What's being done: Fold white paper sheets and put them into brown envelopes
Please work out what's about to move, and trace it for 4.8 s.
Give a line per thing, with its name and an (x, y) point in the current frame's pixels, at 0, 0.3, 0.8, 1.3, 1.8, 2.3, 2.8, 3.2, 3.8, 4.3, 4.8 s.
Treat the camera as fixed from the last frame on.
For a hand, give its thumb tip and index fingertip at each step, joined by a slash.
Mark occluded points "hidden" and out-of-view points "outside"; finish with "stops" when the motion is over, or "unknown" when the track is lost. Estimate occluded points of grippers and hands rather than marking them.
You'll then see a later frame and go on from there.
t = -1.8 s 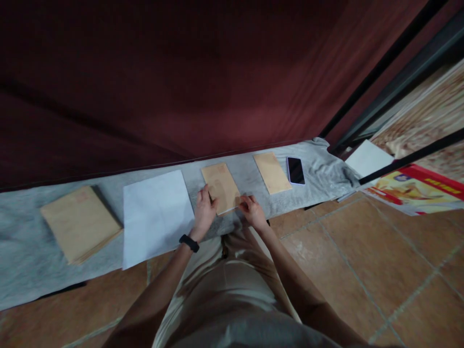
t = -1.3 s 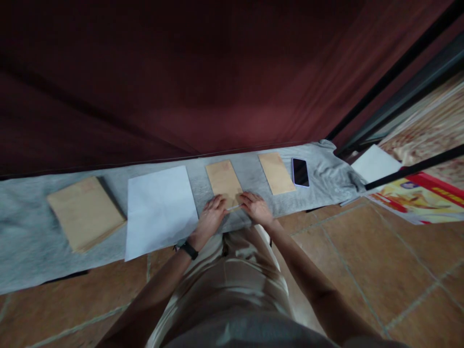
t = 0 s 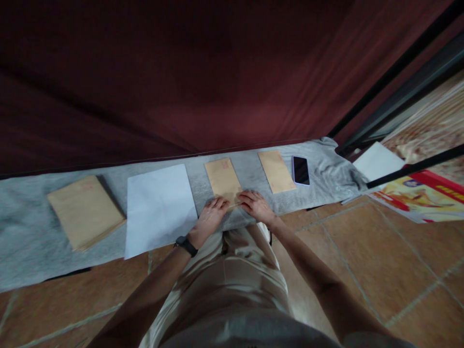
left hand: (223, 212)/(232, 207) (222, 211)/(231, 206) (221, 213)/(231, 207) (227, 214)/(232, 211) (227, 209)/(230, 207) (226, 222)/(232, 209) (228, 224)/(229, 210) (236, 213)/(239, 200) (238, 185)/(238, 173) (231, 173)/(234, 165) (236, 191)/(241, 181)
right hand: (241, 206)/(237, 199) (241, 208)/(237, 201) (245, 210)/(237, 206) (243, 211)/(238, 208) (242, 206)/(240, 206) (231, 219)/(226, 206) (236, 220)/(235, 206) (239, 219)/(237, 205) stops

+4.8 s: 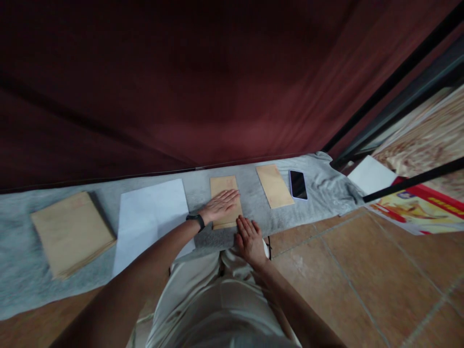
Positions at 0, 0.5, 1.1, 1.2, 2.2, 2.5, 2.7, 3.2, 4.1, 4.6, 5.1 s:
brown envelope: (225, 201) (226, 202) (225, 201) (226, 201) (226, 201) (225, 201) (225, 201) (226, 202) (225, 201) (231, 187) (226, 198)
left hand: (234, 206)/(239, 196) (234, 229)/(241, 216) (235, 239)/(240, 222) (234, 238)/(239, 222) (234, 242)/(241, 225) (235, 243)/(240, 226) (235, 243)/(239, 227) (227, 236)/(231, 223) (224, 222)/(217, 204) (227, 210)/(222, 206) (228, 219)/(222, 219)
right hand: (239, 236)/(237, 220) (239, 236)/(236, 220) (230, 195)/(228, 184) (229, 191)/(227, 181) (221, 195)/(217, 186) (217, 204)/(210, 197) (220, 214)/(213, 210) (236, 234)/(231, 221) (230, 231)/(230, 218) (247, 211)/(240, 211) (244, 216)/(244, 216)

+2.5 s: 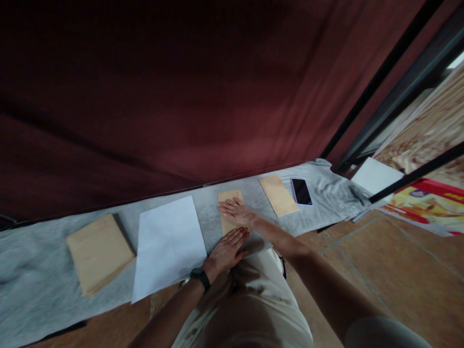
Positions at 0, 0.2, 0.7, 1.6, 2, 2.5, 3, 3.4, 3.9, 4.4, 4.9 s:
brown envelope: (233, 213) (234, 212) (234, 213) (234, 212) (237, 198) (234, 209) (234, 212) stops
left hand: (246, 253)/(249, 235) (246, 253)/(249, 237) (238, 246)/(241, 234) (234, 232)/(226, 216) (235, 219)/(231, 216) (237, 229)/(232, 229) unknown
right hand: (226, 216)/(219, 210) (230, 225)/(223, 222) (247, 243)/(241, 231) (240, 241)/(239, 228) (254, 219)/(248, 220) (252, 225)/(252, 225) (244, 245)/(240, 231) (246, 244)/(240, 231) (245, 243)/(240, 230) (249, 242)/(242, 234) (251, 243)/(246, 233)

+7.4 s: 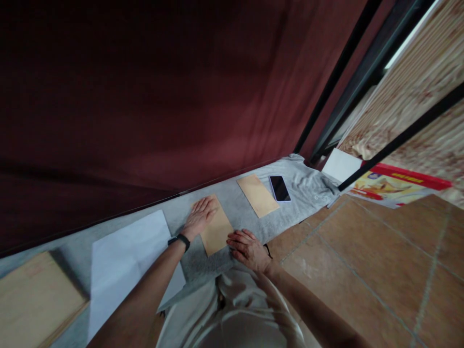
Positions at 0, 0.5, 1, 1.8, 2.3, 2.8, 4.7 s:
brown envelope: (214, 224) (212, 224) (213, 223) (212, 220) (212, 220) (211, 216) (222, 220)
left hand: (214, 212)/(213, 201) (225, 222)/(226, 210) (235, 252)/(235, 232) (231, 264)/(227, 246) (223, 260)/(220, 241) (220, 248)/(218, 244) (226, 242)/(218, 238)
right hand: (233, 254)/(226, 243) (234, 255)/(227, 243) (236, 252)/(228, 244) (234, 234)/(231, 232) (228, 236)/(230, 233) (234, 235)/(235, 230) (241, 237)/(235, 231)

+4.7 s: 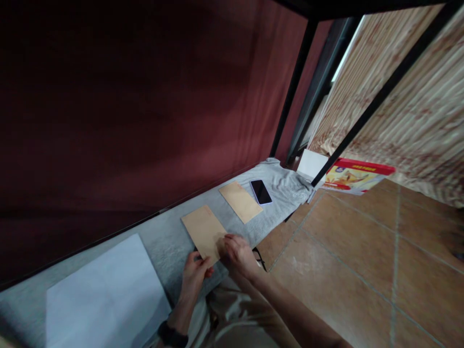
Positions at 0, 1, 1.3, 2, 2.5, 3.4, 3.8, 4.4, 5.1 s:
left hand: (213, 256)/(204, 255) (214, 224)/(211, 212) (216, 227)/(216, 215) (228, 255)/(231, 238) (235, 280)/(229, 255) (234, 277)/(231, 253) (235, 279)/(232, 253) (236, 281)/(231, 256) (232, 282)/(227, 256)
right hand: (228, 249)/(221, 243) (223, 261)/(216, 248) (224, 264)/(215, 254) (228, 266)/(221, 264) (234, 249)/(227, 255) (210, 231)/(205, 219) (210, 233)/(205, 220) (228, 256)/(219, 246) (234, 263)/(226, 248)

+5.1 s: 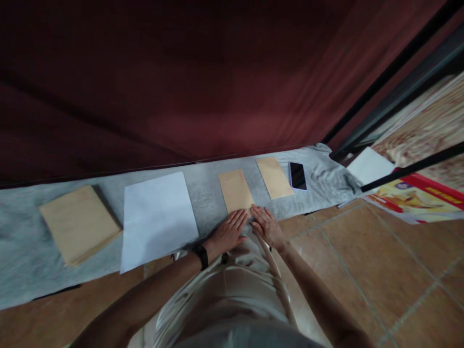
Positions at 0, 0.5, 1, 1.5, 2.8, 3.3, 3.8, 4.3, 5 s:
brown envelope: (236, 193) (237, 193) (225, 181) (232, 195) (233, 196) (235, 192) (269, 178) (275, 177) (276, 176)
left hand: (246, 238)/(248, 217) (238, 229)/(239, 216) (233, 206)/(233, 203) (241, 215)/(248, 217) (225, 218)/(223, 208) (233, 211)/(229, 199) (234, 215)/(238, 210) stops
right hand: (253, 225)/(250, 210) (255, 205)/(253, 201) (248, 200)/(244, 195) (248, 214)/(244, 205) (237, 231)/(235, 216) (242, 224)/(240, 209) (276, 198)/(274, 206) (278, 188)/(282, 195) (279, 189)/(282, 193)

